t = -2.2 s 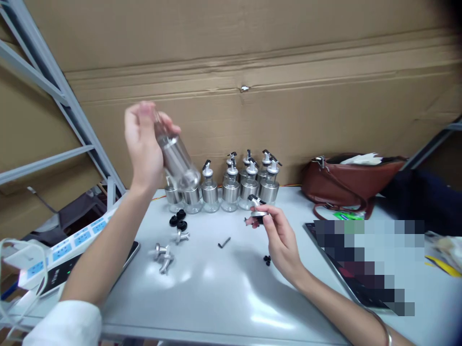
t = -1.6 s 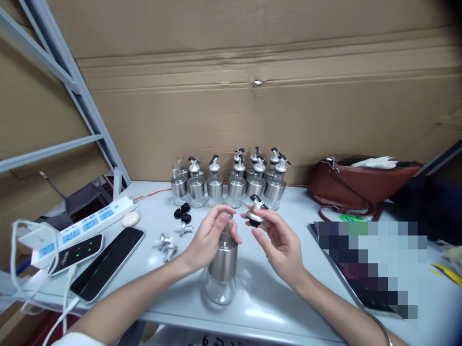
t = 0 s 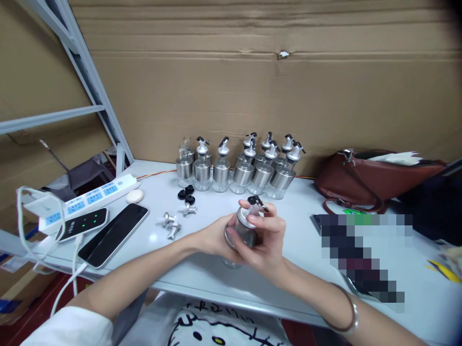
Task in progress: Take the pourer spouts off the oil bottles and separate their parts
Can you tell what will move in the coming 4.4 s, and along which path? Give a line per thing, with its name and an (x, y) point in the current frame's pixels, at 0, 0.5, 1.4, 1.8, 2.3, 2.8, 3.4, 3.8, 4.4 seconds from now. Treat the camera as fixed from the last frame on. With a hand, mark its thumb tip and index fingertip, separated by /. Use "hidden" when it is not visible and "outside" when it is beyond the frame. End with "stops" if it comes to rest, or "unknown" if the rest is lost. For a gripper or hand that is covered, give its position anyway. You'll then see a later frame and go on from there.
glass oil bottle with steel sleeve: (237, 240) (239, 240) (223, 167) (225, 159) stops
assembled silver and black pourer spout: (251, 210) (253, 214) (225, 142) (226, 135) stops
black spout lever: hidden hidden (232, 221) (231, 218) (238, 222) (259, 215) (262, 211) stops
silver spout body: (173, 231) (173, 231) (173, 231) (173, 231) (173, 231) (173, 231) (173, 231) (179, 221) (229, 225)
left hand: (249, 266)/(260, 230) (251, 270)/(253, 226) (226, 227)/(235, 208) (224, 226)/(237, 213) (230, 223)/(236, 212) (214, 217)/(219, 204) (182, 222)/(175, 198) (189, 222)/(184, 224) (229, 209)/(223, 221)
right hand: (233, 230)/(247, 223) (239, 226)/(247, 223) (219, 153)/(228, 132) (220, 158)/(229, 134) (250, 193)/(241, 194) (261, 216)/(257, 220) (262, 206)/(260, 208) (265, 202)/(262, 206) (229, 237)/(237, 240)

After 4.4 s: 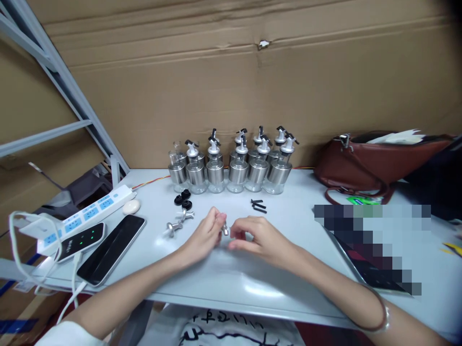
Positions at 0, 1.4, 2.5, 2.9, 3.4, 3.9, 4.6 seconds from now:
silver spout body: (224, 230) (238, 236) (241, 242) (243, 238) (237, 232) stops
small black spout cap: (271, 239) (271, 239) (269, 237) (257, 221) (252, 216) (246, 221) (246, 227)
left hand: (224, 213)/(220, 225) (242, 253)/(248, 241) (246, 260)/(249, 245) (247, 257)/(249, 240) (240, 246)/(243, 234) (236, 248)/(243, 240) (235, 246)/(244, 243)
right hand: (225, 242)/(235, 244) (275, 234)/(270, 236) (270, 240)/(266, 242) (258, 221)/(254, 224) (252, 217)/(250, 216) (246, 224)/(246, 224) (245, 229)/(249, 230)

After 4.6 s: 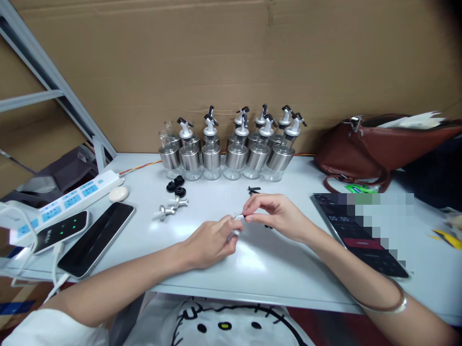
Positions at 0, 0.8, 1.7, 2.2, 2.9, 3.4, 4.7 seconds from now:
silver spout body: (237, 223) (238, 222) (250, 201) (252, 195) (244, 201) (237, 208) (240, 205)
black ribbed spout stopper: (171, 186) (171, 186) (170, 186) (169, 185) (227, 202) (227, 207) (235, 208)
left hand: (231, 235)/(241, 232) (226, 234)/(242, 233) (169, 176)/(172, 167) (171, 187)/(172, 182) (226, 205)/(222, 198) (226, 212)/(225, 206) (228, 213)/(229, 209)
right hand: (243, 219)/(247, 219) (246, 219)/(234, 220) (258, 196)/(247, 195) (257, 197)/(249, 189) (247, 203)/(246, 199) (239, 211)/(238, 209) (238, 216)/(232, 202)

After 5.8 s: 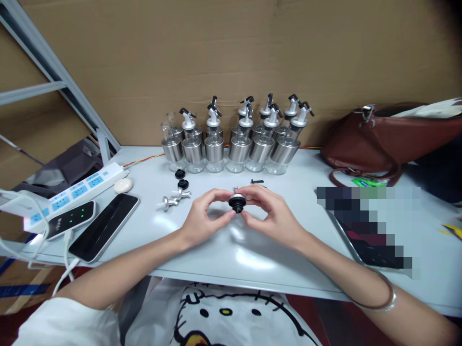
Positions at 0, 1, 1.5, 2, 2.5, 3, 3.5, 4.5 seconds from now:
black spout lever: hidden (259, 189) (259, 189) (259, 189) (259, 189) (259, 193) (256, 191) (247, 195)
silver spout body: (237, 196) (232, 207) (234, 196) (233, 196) (232, 197) (234, 197) (237, 199) (244, 206)
small black spout cap: hidden hidden (229, 185) (228, 185) (226, 186) (229, 186) (233, 188) (241, 196)
black ribbed spout stopper: (238, 205) (234, 217) (234, 207) (232, 206) (232, 206) (234, 208) (236, 210) (239, 218)
left hand: (233, 212)/(233, 198) (228, 224)/(227, 214) (232, 213)/(238, 197) (233, 211)/(238, 196) (233, 211)/(239, 198) (233, 213)/(241, 201) (236, 215)/(243, 201) (239, 225)/(250, 212)
right hand: (244, 213)/(235, 197) (237, 224)/(241, 221) (237, 213)/(235, 201) (241, 204)/(236, 200) (270, 189)/(267, 191) (267, 195)/(266, 199) (262, 196)/(264, 200) (252, 207)/(253, 208)

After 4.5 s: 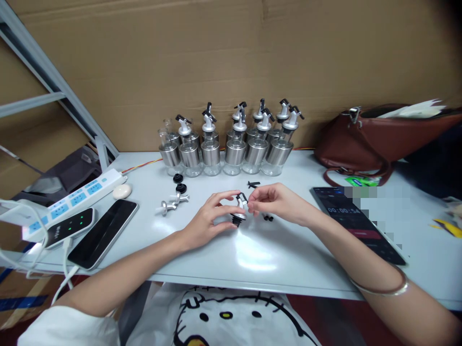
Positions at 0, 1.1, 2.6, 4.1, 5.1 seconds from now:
right hand: (248, 208)/(250, 210) (252, 205)/(243, 207) (251, 202)/(238, 202) (246, 203)/(241, 208) (252, 209)/(238, 213)

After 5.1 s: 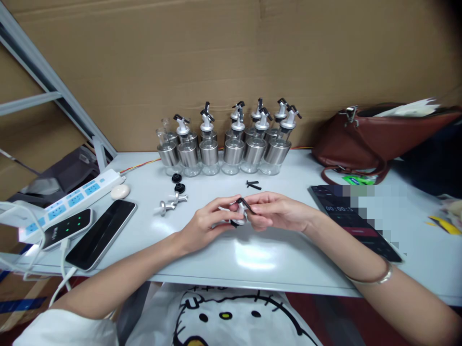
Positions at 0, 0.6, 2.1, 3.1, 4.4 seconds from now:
black spout lever: (244, 203) (233, 204) (232, 205) stops
silver spout body: (241, 213) (231, 214) (227, 213) (234, 218) (240, 215)
left hand: (233, 227)/(244, 220) (232, 213)/(229, 205) (229, 209)/(230, 201) (228, 208)/(230, 207) (229, 213)/(234, 208)
right hand: (250, 209)/(236, 212) (235, 212)/(235, 213) (234, 209)/(242, 212) (239, 207)/(230, 213) (235, 201)/(241, 213)

